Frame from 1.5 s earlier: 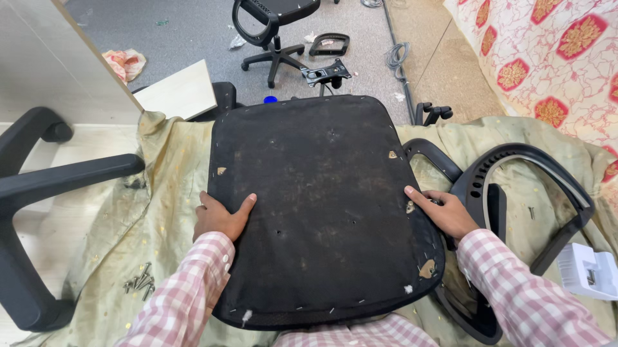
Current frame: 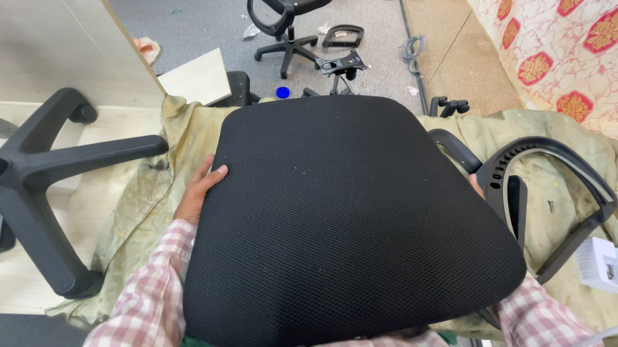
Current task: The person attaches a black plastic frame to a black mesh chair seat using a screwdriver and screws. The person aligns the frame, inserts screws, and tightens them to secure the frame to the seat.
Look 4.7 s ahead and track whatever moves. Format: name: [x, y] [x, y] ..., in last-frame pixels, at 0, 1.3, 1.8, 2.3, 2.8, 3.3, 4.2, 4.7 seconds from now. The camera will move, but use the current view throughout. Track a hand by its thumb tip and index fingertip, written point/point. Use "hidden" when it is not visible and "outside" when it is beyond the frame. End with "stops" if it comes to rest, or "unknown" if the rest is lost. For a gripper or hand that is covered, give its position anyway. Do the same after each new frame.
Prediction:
black mesh chair seat: [343, 212] [319, 206] [317, 205] [332, 209] [336, 207] [334, 206] [336, 207] [339, 205]
black armrest frame: [459, 159] [468, 210] [475, 208] [500, 212] stops
black-handled screwdriver: hidden [456, 248] [479, 247] [408, 222] [444, 234] [447, 229] [453, 239] [462, 246]
left hand: [221, 167]/[216, 160] [235, 175]/[208, 201] [247, 162]/[224, 180] [268, 177]/[238, 190] [270, 176]/[243, 191] [269, 176]/[244, 191] [261, 181]/[245, 204] [262, 189]/[252, 209]
right hand: [464, 178]/[438, 187] [439, 268]/[436, 232] [462, 265]/[462, 242] [378, 224]/[395, 194] [417, 228]/[443, 212] [429, 226]/[440, 210] [432, 232]/[449, 223] [431, 232]/[459, 250]

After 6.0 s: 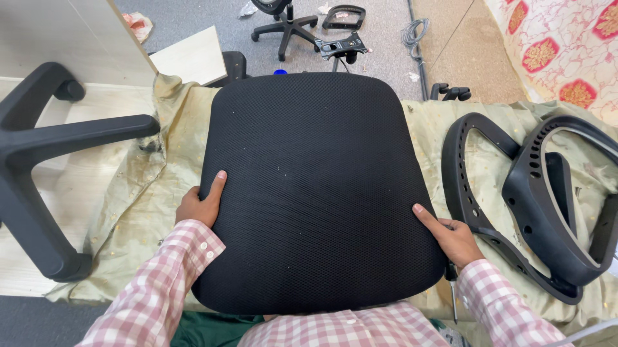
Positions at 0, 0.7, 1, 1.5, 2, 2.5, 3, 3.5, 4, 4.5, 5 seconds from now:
black mesh chair seat: [315, 191] [310, 190] [312, 191] [310, 189] [302, 186] stops
black armrest frame with silver trim: [568, 197] [568, 197] [566, 182] [568, 195] [552, 148] [365, 157] [312, 157] [308, 179] [318, 183] [325, 182] [336, 176]
black-handled screwdriver: [451, 272] [456, 273] [556, 222] [570, 239] [601, 231] [463, 235] [433, 228] [414, 249] [442, 191] [446, 215] [417, 223]
left hand: [224, 172]/[208, 193] [224, 167]/[202, 184] [248, 175]/[200, 159] [342, 219]/[314, 175] [347, 217]/[320, 176] [229, 147]/[254, 145] [279, 164]/[301, 168] [284, 183]/[272, 186] [219, 209]/[250, 245] [220, 131]/[214, 131] [265, 219]/[247, 224]
right hand: [419, 212]/[428, 229] [421, 217]/[418, 236] [523, 218]/[559, 214] [527, 248]/[573, 241] [557, 245]/[584, 227] [410, 260]/[425, 221] [430, 240]/[375, 216] [382, 244]/[393, 231] [415, 196]/[417, 178] [416, 211]/[446, 204] [384, 189]/[406, 168]

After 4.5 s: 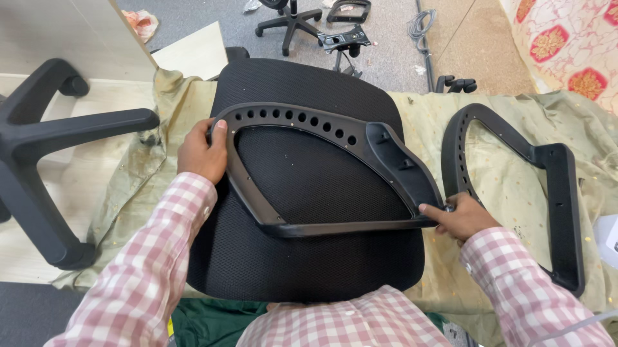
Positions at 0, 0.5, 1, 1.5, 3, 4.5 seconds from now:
black-handled screwdriver: [449, 208] [419, 216] [417, 223] [416, 228] [373, 220] [378, 208]
left hand: [222, 123]/[217, 123] [266, 210]/[248, 215] [284, 234]/[269, 246] [282, 227]/[262, 219] [310, 246]/[312, 227] [291, 241]/[244, 191]
right hand: [419, 204]/[450, 198] [386, 181]/[408, 160] [385, 188]/[383, 180] [386, 185]/[388, 181] [409, 192]/[415, 186] [395, 193]/[402, 172]

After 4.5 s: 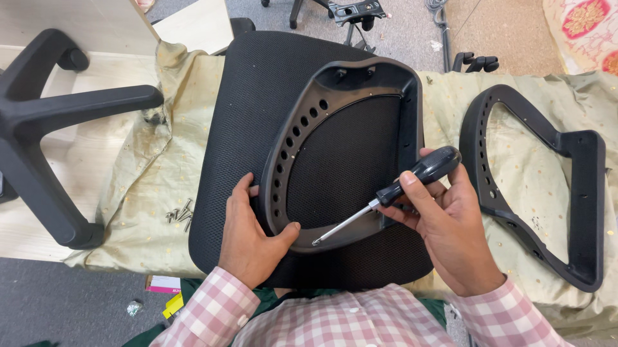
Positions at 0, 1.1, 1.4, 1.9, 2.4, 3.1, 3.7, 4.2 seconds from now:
black armrest frame with silver trim: [343, 156] [349, 159] [350, 160] [350, 159] [351, 156] [352, 151] [354, 156] [356, 158]
black-handled screwdriver: [391, 194] [378, 194] [377, 193] [373, 193] [378, 188] [443, 162] [411, 182] [387, 182]
left hand: [297, 226]/[248, 173] [303, 226]/[270, 193] [303, 224]/[271, 191] [299, 228]/[289, 219] [301, 227]/[298, 218] [302, 221]/[301, 211] stops
right hand: [410, 179]/[418, 155] [387, 188]/[401, 155] [384, 185]/[400, 151] [382, 189]/[401, 149] [386, 186]/[405, 148] [455, 155]/[485, 125] [421, 179]/[443, 147] [387, 179]/[414, 146]

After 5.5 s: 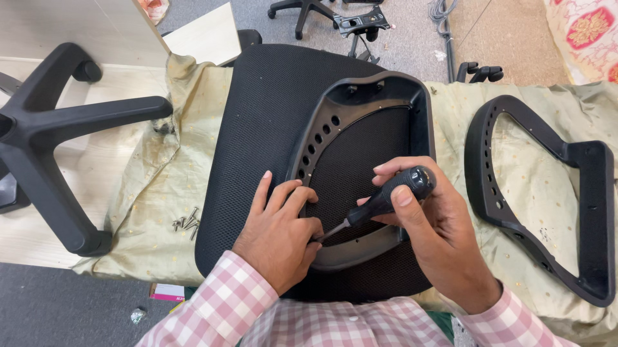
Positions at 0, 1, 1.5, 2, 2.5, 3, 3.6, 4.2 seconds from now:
left hand: [318, 249]/[320, 235] [317, 244]/[318, 238] [318, 247]/[317, 238] [320, 248]/[321, 236] [328, 239]/[332, 229] [331, 237]/[335, 231] [330, 240]/[332, 235] [332, 243]/[328, 238]
right hand: [391, 196]/[385, 172] [407, 180]/[427, 171] [396, 193]/[402, 164] [399, 201]/[388, 169] [407, 200]/[395, 167] [402, 200]/[405, 174] [401, 212]/[423, 186] [399, 220]/[408, 186]

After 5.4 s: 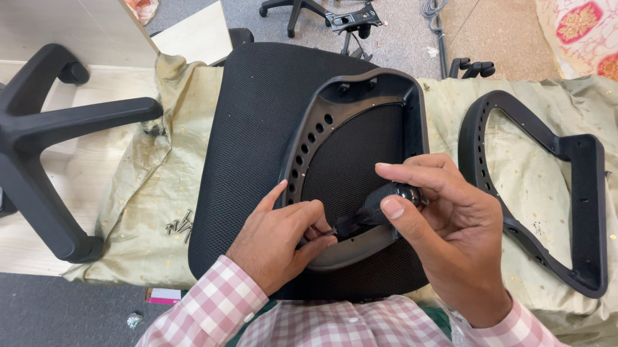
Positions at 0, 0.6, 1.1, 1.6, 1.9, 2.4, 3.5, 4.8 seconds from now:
black-handled screwdriver: [369, 212] [366, 211] [366, 213] [365, 209] [370, 214] [370, 212] [357, 212] [362, 200]
left hand: [331, 240]/[318, 236] [332, 243]/[318, 233] [331, 246]/[321, 234] [335, 240]/[331, 229] [337, 241]/[326, 234] [322, 248]/[306, 184] [303, 240]/[275, 214] [301, 232]/[274, 207]
right hand: [388, 204]/[387, 169] [392, 206]/[399, 179] [390, 202]/[401, 181] [393, 201]/[385, 168] [391, 203]/[381, 169] [388, 202]/[411, 169] [379, 199]/[381, 168] [408, 183]/[393, 153]

